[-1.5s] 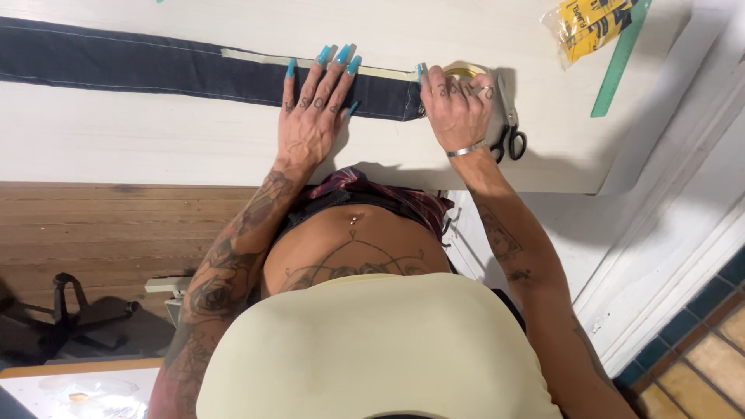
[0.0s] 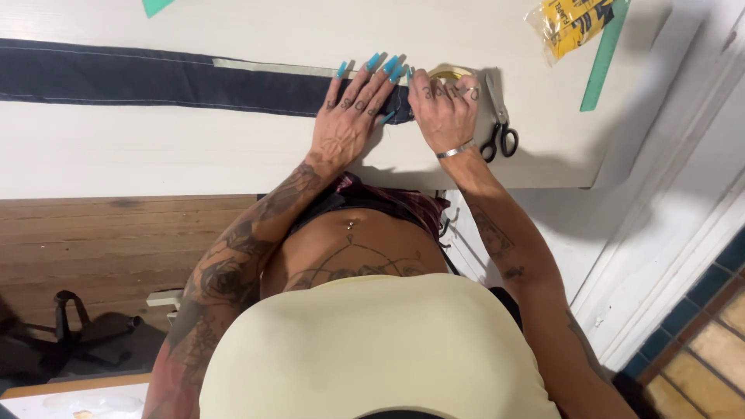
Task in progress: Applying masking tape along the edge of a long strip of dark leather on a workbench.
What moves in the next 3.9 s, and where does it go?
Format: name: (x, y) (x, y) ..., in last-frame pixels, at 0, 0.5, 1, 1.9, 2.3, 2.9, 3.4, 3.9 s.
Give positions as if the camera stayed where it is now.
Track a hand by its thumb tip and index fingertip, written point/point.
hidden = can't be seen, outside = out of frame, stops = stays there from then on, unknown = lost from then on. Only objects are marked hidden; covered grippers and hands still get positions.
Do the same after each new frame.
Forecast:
roll of masking tape: (451, 81) (452, 80) (463, 71) hidden hidden hidden hidden (419, 105)
left hand: (383, 110)/(392, 78) (389, 129)/(390, 77) (396, 129)/(392, 76) (395, 131)/(392, 75) (394, 130)/(394, 78) stops
right hand: (417, 73)/(419, 76) (412, 70)/(422, 74) (417, 81)/(442, 62) (418, 85)/(427, 84) (424, 79)/(426, 86) (423, 79)/(426, 87) (417, 87)/(426, 91) (408, 132)/(391, 128)

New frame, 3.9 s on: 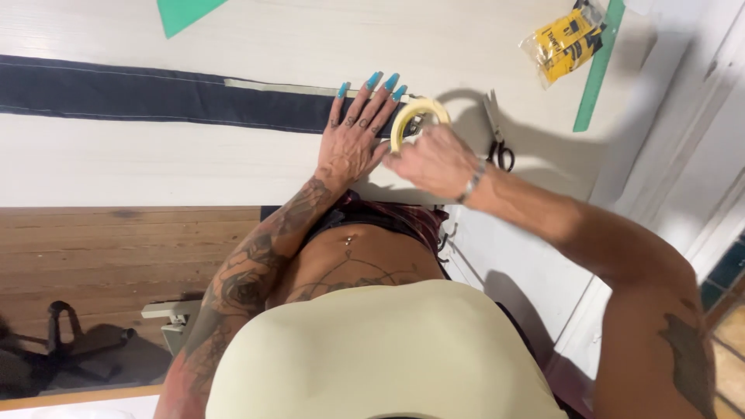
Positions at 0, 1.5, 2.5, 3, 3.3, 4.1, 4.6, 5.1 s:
roll of masking tape: (419, 125) (87, 171) hidden hidden hidden hidden hidden hidden
left hand: (392, 145)/(394, 97) (30, 187)/(27, 167) outside outside outside outside outside outside
right hand: (408, 150)/(392, 146) (99, 186)/(29, 123) outside outside outside outside outside outside

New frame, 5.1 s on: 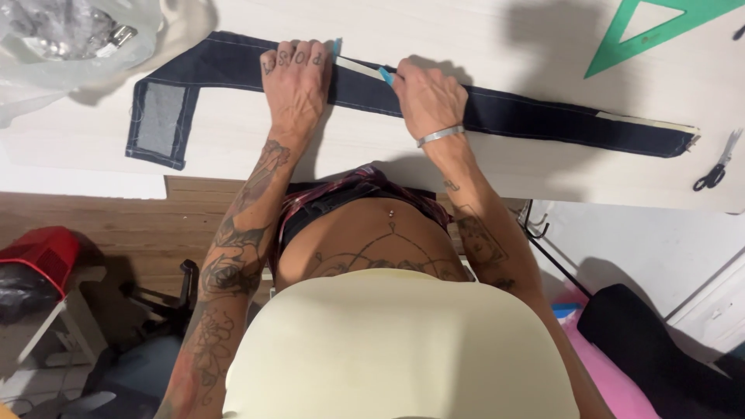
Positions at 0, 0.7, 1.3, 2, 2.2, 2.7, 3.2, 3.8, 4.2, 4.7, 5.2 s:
left hand: (329, 47)/(318, 55) (328, 49)/(319, 58) (326, 54)/(315, 61) (326, 51)/(314, 59) (327, 48)/(313, 57) (330, 47)/(316, 49) (313, 49)/(302, 58) (356, 105)/(360, 61) (353, 104)/(359, 63) (355, 106)/(365, 66) (355, 105)/(366, 66)
right hand: (391, 76)/(403, 85) (388, 68)/(411, 75) (388, 67)/(408, 68) (389, 63)/(410, 67) (389, 62)/(408, 66) (391, 61)/(408, 69) (385, 64)/(409, 75) (388, 59)/(411, 72) (404, 70)/(407, 60) (409, 75)/(407, 62) (428, 88)/(435, 86)

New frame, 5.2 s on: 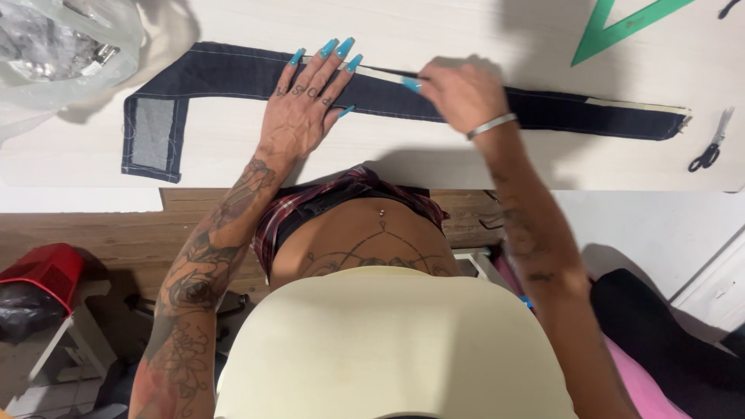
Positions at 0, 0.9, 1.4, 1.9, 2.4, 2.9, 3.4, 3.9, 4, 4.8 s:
left hand: (344, 106)/(352, 67) (345, 109)/(351, 66) (348, 107)/(355, 64) (346, 109)/(354, 66) (350, 107)/(355, 65) (349, 109)/(355, 64) (347, 108)/(354, 64) (349, 108)/(354, 65) (350, 109)/(354, 65) (389, 117)/(400, 70)
right hand: (416, 85)/(423, 83) (464, 87)/(459, 109) (462, 94)/(461, 118) (461, 92)/(456, 114) (462, 90)/(458, 117) (463, 89)/(458, 116) (462, 87)/(456, 113) (458, 88)/(455, 110) (461, 85)/(456, 112) (458, 95)/(454, 117)

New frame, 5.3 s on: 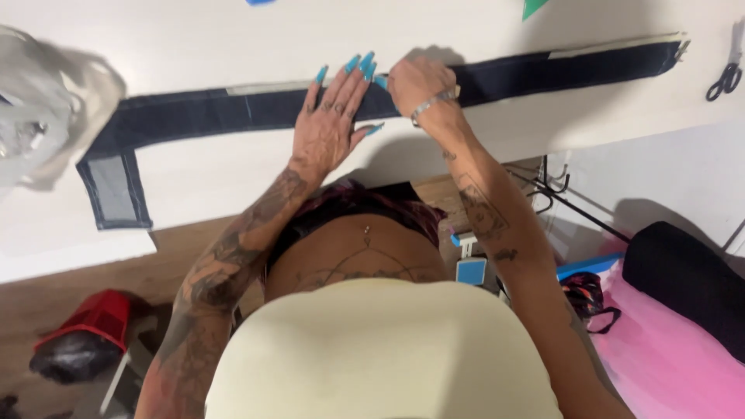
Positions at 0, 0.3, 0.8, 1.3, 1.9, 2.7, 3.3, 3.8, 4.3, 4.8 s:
roll of masking tape: (441, 88) (439, 86) (515, 86) (594, 86) (580, 83) (584, 72) (575, 71) stops
left hand: (372, 127)/(368, 75) (384, 115)/(376, 78) (386, 120)/(379, 74) (398, 115)/(384, 69) (404, 108)/(388, 71) (404, 107)/(391, 70) (406, 108)/(387, 68) (408, 108)/(387, 69) (440, 107)/(436, 68) (459, 96)/(456, 58)
right hand: (400, 88)/(394, 99) (392, 86)/(401, 94) (459, 85)/(469, 104) (560, 76)/(554, 91) (551, 71)/(548, 94) (550, 50)/(548, 76) (544, 49)/(541, 76) (538, 49)/(540, 75) stops

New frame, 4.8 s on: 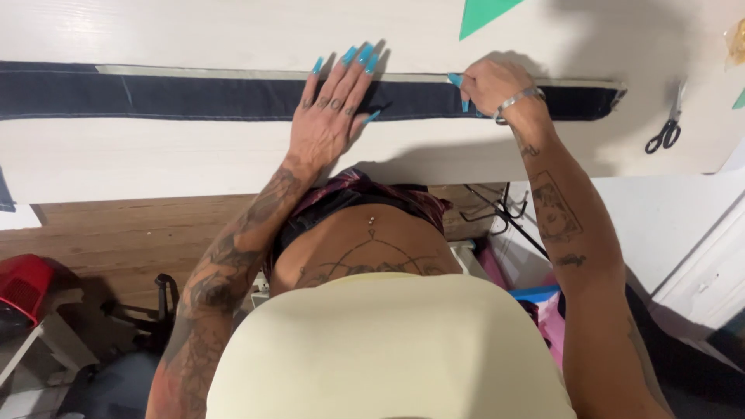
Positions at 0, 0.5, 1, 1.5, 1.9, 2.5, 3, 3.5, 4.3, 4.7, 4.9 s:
roll of masking tape: (496, 106) (497, 110) (495, 108) (490, 105) (487, 103) (490, 111) (541, 124) (531, 114) (526, 112) stops
left hand: (370, 113)/(368, 72) (370, 112)/(380, 81) (365, 113)/(379, 81) (365, 113)/(379, 80) (365, 105)/(383, 74) (412, 125)/(422, 86) (399, 126)/(416, 87) stops
right hand: (463, 75)/(467, 104) (472, 79)/(468, 106) (464, 75)/(465, 106) (465, 80)/(464, 107) (455, 79)/(462, 89) (462, 81)/(461, 108) (500, 104)/(495, 118) (512, 89)/(500, 109) (502, 84)/(496, 108) stops

